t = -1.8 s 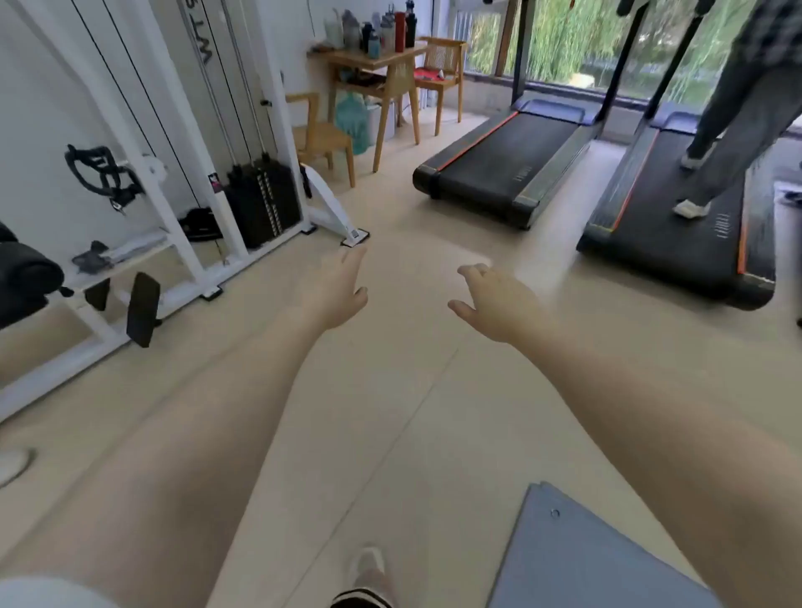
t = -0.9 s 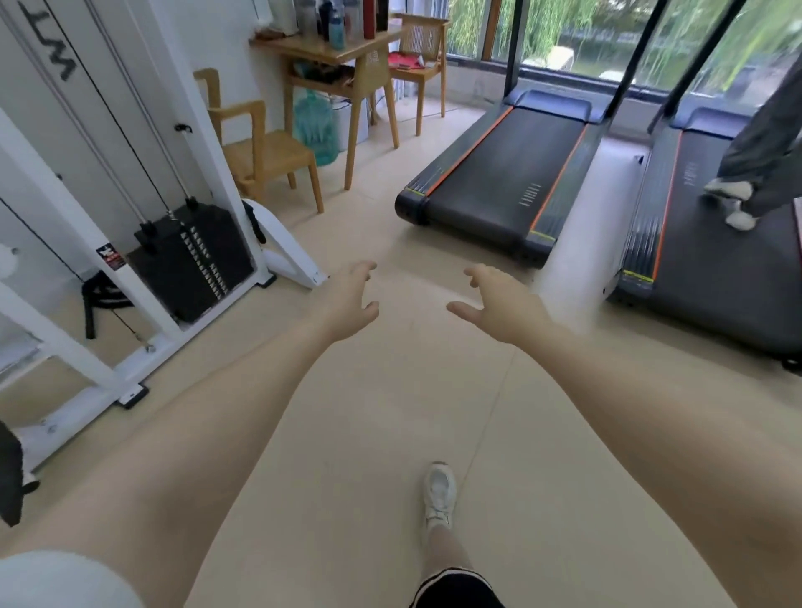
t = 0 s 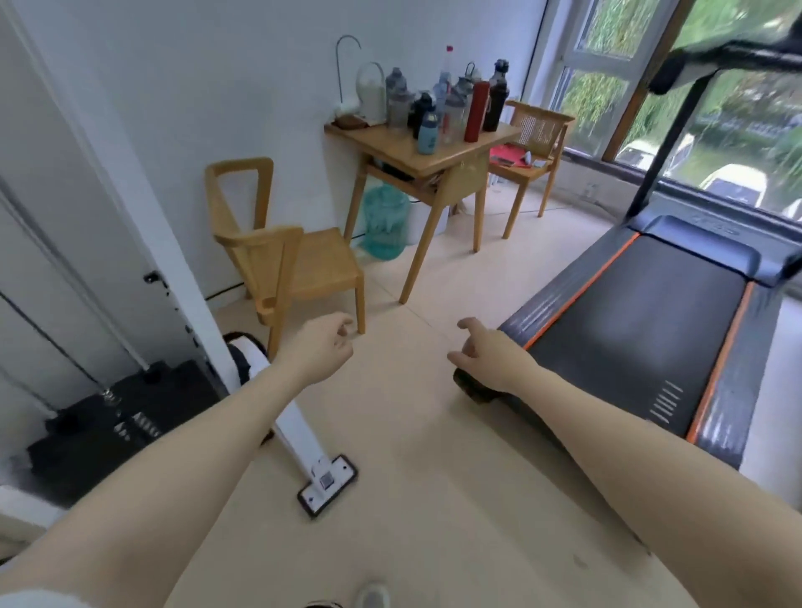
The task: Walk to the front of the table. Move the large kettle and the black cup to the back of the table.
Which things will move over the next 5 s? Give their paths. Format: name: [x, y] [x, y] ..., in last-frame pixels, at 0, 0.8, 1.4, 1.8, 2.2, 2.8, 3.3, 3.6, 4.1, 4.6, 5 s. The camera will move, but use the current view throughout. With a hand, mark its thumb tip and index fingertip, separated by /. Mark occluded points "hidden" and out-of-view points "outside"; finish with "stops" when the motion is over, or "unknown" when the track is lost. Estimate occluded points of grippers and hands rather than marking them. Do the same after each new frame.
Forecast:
large smoky water bottle with black cap: [497, 80] [497, 80] [497, 80] [497, 80] [497, 80] [516, 52] [513, 25] [490, 33] [488, 31] outside [377, 36]
tall black shaker cup: [495, 107] [495, 107] [495, 107] [495, 107] [495, 107] [495, 107] [495, 107] [494, 108] [501, 91] [475, 20] [416, 33]
left hand: [349, 336]/[352, 311] [428, 119]/[427, 108] [457, 65]/[459, 54] [495, 57]/[497, 46] [510, 74]/[501, 68] [515, 58]/[503, 48] [513, 42]/[505, 29] [498, 44]/[485, 32] [496, 42]/[484, 32] [460, 15]/[448, 1] [390, 46]/[370, 38]
right hand: [447, 348]/[459, 320] [467, 139]/[469, 138] [480, 82]/[480, 82] [514, 68]/[513, 67] [506, 67]/[510, 63] [515, 38]/[518, 30] [524, 15]/[521, 8] [497, 89]/[491, 80] [504, 73]/[500, 65] [478, 8]/outside [417, 18]/[408, 10]

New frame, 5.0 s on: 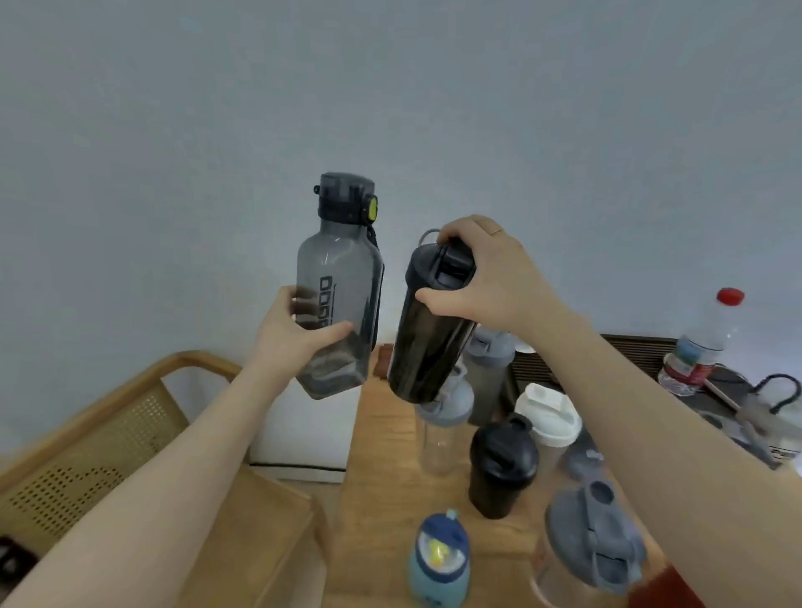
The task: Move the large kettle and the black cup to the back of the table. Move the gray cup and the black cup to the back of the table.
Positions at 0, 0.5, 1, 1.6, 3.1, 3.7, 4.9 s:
large smoky water bottle with black cap: [338, 291] [329, 335] [375, 350] [388, 340] [383, 325] stops
tall black shaker cup: [431, 323] [377, 313] [405, 361] [415, 370] [429, 348] stops
smoky shaker cup with gray lid: [444, 424] [444, 424] [444, 424] [444, 424] [414, 398] [401, 395] [381, 373]
short black shaker cup: [501, 466] [501, 466] [501, 466] [501, 466] [501, 466] [461, 449] [426, 405]
left hand: [356, 324]/[317, 292] [336, 355]/[309, 328] [370, 369]/[356, 346] [382, 346]/[373, 307] [429, 423]/[414, 350] [408, 414]/[401, 362] [397, 387]/[380, 337]
right hand: [420, 292]/[435, 248] [359, 299]/[375, 265] [392, 361]/[404, 326] [408, 375]/[422, 319] [445, 420]/[437, 358] [453, 465]/[451, 406] [424, 425]/[433, 372]

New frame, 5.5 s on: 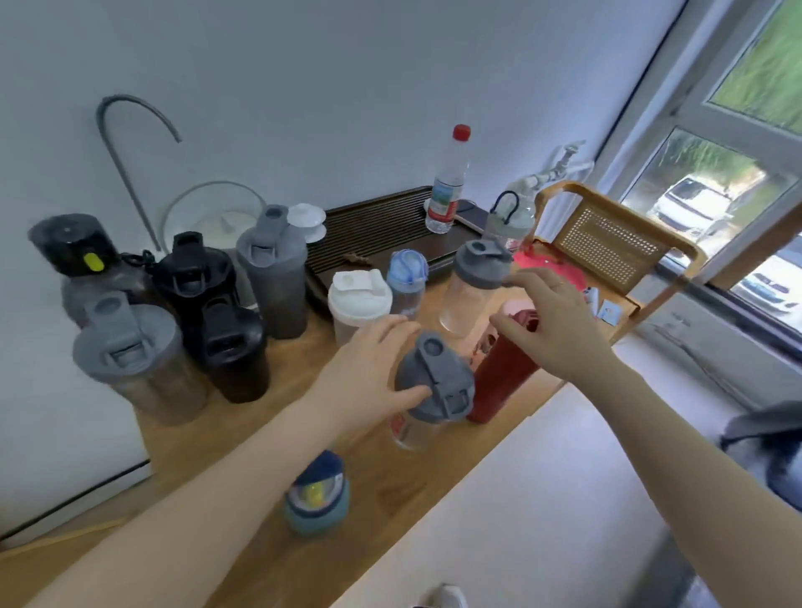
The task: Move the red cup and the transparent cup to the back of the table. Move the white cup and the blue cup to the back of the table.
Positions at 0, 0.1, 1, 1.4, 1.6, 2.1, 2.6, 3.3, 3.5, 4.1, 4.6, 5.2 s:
red thermos: [504, 369] [512, 367] [501, 236] [319, 293] [264, 349] [185, 397] [168, 401] stops
clear shaker with red lettering and gray lid: [429, 391] [436, 392] [502, 394] [460, 399] [417, 390] [297, 338] [281, 322] [292, 305] stops
shaker cup with white lid: [358, 305] [358, 305] [358, 305] [358, 305] [358, 305] [358, 305] [358, 305] [362, 306] [360, 304] [360, 333] [300, 405] [279, 390]
translucent bottle with light blue lid: [406, 283] [406, 283] [406, 283] [406, 283] [406, 283] [406, 283] [406, 283] [405, 288] [404, 289] [397, 307] [351, 369] [331, 365]
left hand: [436, 389]/[427, 319] [467, 405]/[447, 323] [492, 260]/[447, 188] [354, 297]/[274, 242] [296, 349]/[211, 301] [210, 405]/[160, 359] [187, 409]/[132, 373] [365, 338]/[363, 304] [402, 315]/[380, 262] [397, 334]/[386, 293] [324, 424]/[315, 374] [306, 446]/[299, 390]
right hand: [489, 319]/[501, 290] [503, 343]/[516, 297] [497, 230]/[496, 94] [445, 404]/[393, 355] [403, 400]/[365, 347] [298, 347]/[280, 295] [283, 331]/[264, 261] [403, 315]/[402, 277] [427, 285]/[421, 240] [407, 301]/[393, 268] [357, 376]/[330, 330] [326, 372]/[326, 312]

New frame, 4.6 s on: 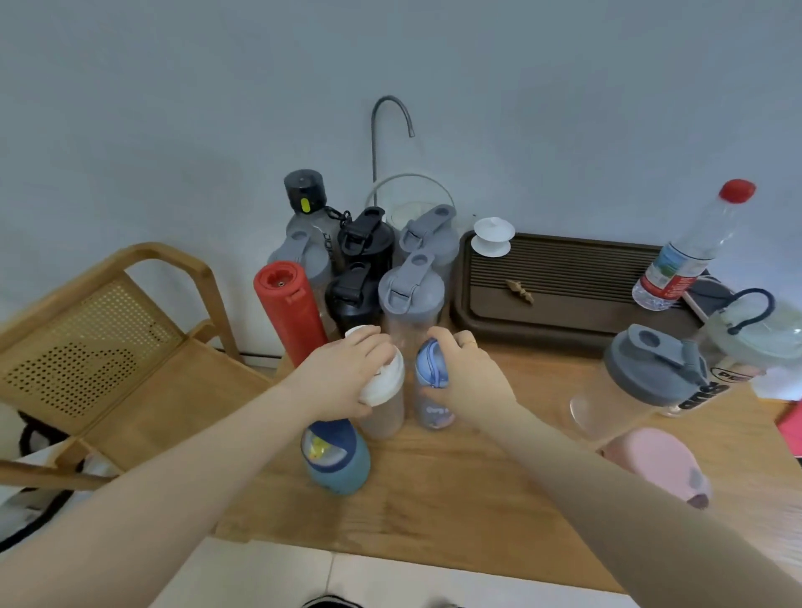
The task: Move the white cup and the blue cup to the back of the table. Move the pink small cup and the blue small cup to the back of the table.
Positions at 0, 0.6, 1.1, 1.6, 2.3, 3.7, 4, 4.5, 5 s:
shaker cup with white lid: [377, 382] [368, 359] [350, 355] [359, 353] stops
translucent bottle with light blue lid: [435, 382] [422, 368] [416, 368] [421, 375] stops
small teal kids' bottle with navy lid: [335, 455] [335, 455] [335, 455] [365, 462] [507, 393] [495, 407] stops
small pink cup: [658, 466] [658, 466] [658, 466] [658, 466] [600, 450] [568, 427] stops
clear SUP bottle with white lid and loop: [739, 351] [739, 351] [739, 351] [739, 351] [739, 351] [704, 222] [592, 263] [506, 311] [480, 326]
plain clear shaker with gray lid: [637, 382] [637, 382] [637, 382] [637, 382] [637, 382] [637, 382] [637, 382] [592, 344] [560, 350]
left hand: [366, 405]/[385, 361] [347, 412]/[365, 364] [344, 391]/[360, 354] [360, 486]/[390, 420] [524, 395]/[529, 343] [754, 250]/[724, 135] [648, 267]/[610, 181] [540, 314]/[510, 236] [507, 323]/[534, 257]
right hand: [419, 388]/[423, 333] [398, 367]/[429, 317] [389, 381]/[422, 333] [451, 440]/[453, 418] [581, 440]/[604, 387] [725, 208]/[793, 125] [665, 339]/[679, 256] [590, 367]/[607, 310] [543, 354]/[553, 272]

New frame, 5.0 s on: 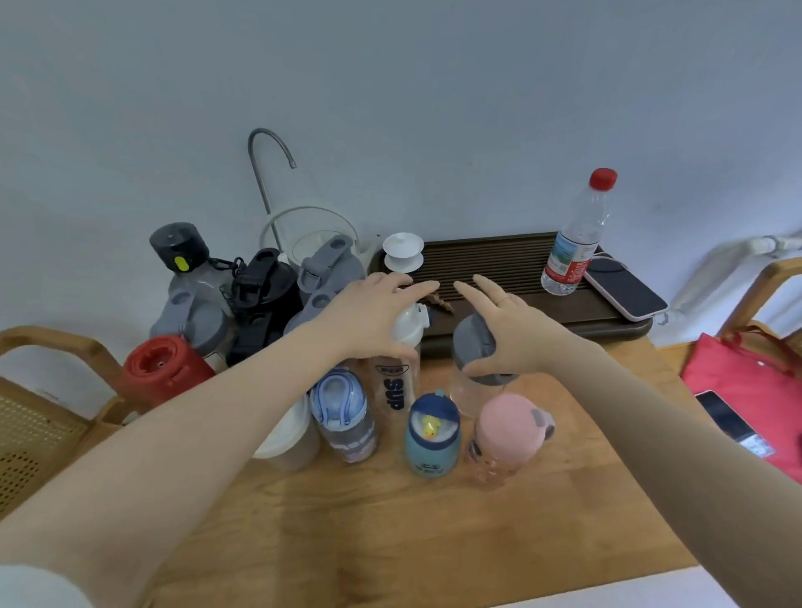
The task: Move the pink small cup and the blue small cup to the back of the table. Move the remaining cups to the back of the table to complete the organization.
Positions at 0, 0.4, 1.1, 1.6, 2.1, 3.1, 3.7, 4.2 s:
small teal kids' bottle with navy lid: [432, 435] [432, 435] [432, 435] [432, 435] [432, 464] [440, 515] [462, 422] [441, 437]
small pink cup: [508, 438] [508, 438] [508, 438] [508, 438] [496, 431] [427, 424] [409, 417] [399, 418]
clear SUP bottle with white lid and loop: [399, 355] [389, 356] [385, 341] [381, 326] stops
plain clear shaker with gray lid: [480, 364] [460, 350] [433, 341] [451, 343] stops
left hand: [421, 350]/[435, 276] [397, 366]/[423, 308] [394, 342]/[407, 287] [437, 362]/[437, 334] [440, 478]/[441, 411] [424, 446]/[437, 376] [415, 433]/[410, 358] [352, 430]/[321, 360]
right hand: [463, 374]/[457, 287] [441, 361]/[446, 308] [421, 351]/[430, 296] [475, 390]/[479, 332] [494, 458]/[480, 380] [444, 527]/[429, 459] [449, 413]/[470, 369] [400, 456]/[405, 376]

